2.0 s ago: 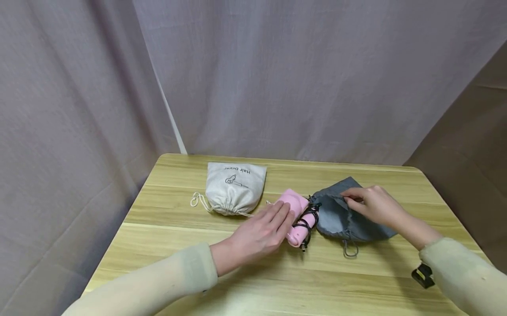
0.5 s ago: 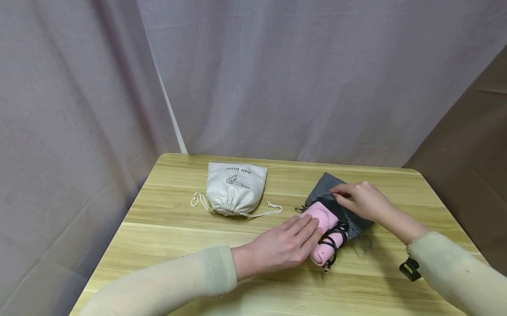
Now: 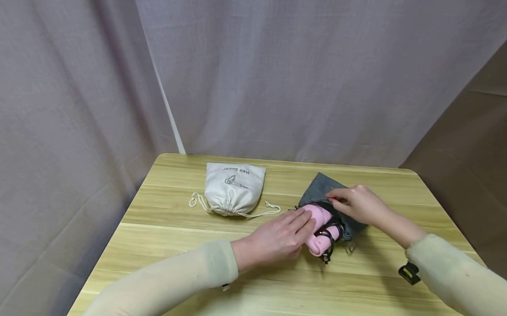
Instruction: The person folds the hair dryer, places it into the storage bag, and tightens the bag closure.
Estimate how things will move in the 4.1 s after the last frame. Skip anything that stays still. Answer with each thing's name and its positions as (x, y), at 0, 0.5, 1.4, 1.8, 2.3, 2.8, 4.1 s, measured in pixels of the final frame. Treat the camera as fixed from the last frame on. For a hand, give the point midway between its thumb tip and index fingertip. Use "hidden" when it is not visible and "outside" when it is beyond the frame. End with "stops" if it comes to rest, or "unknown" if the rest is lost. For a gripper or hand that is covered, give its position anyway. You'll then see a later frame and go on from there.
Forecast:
pink folded hair dryer with black cord: (319, 228) (318, 224) (317, 221) stops
left hand: (316, 230) (315, 226) (316, 223) (316, 221) (314, 214) stops
right hand: (336, 199) (335, 201) (333, 203) (332, 203) (334, 209) (336, 214) (333, 218)

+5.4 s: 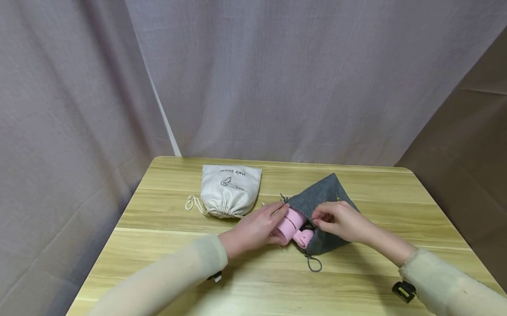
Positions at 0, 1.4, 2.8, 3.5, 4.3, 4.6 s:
pink folded hair dryer with black cord: (295, 227) (301, 222) (305, 222) (299, 223) stops
left hand: (295, 223) (300, 214) (306, 216) (290, 209) (287, 215) (285, 215)
right hand: (322, 221) (319, 219) (322, 219) (327, 224) (338, 257) (339, 253)

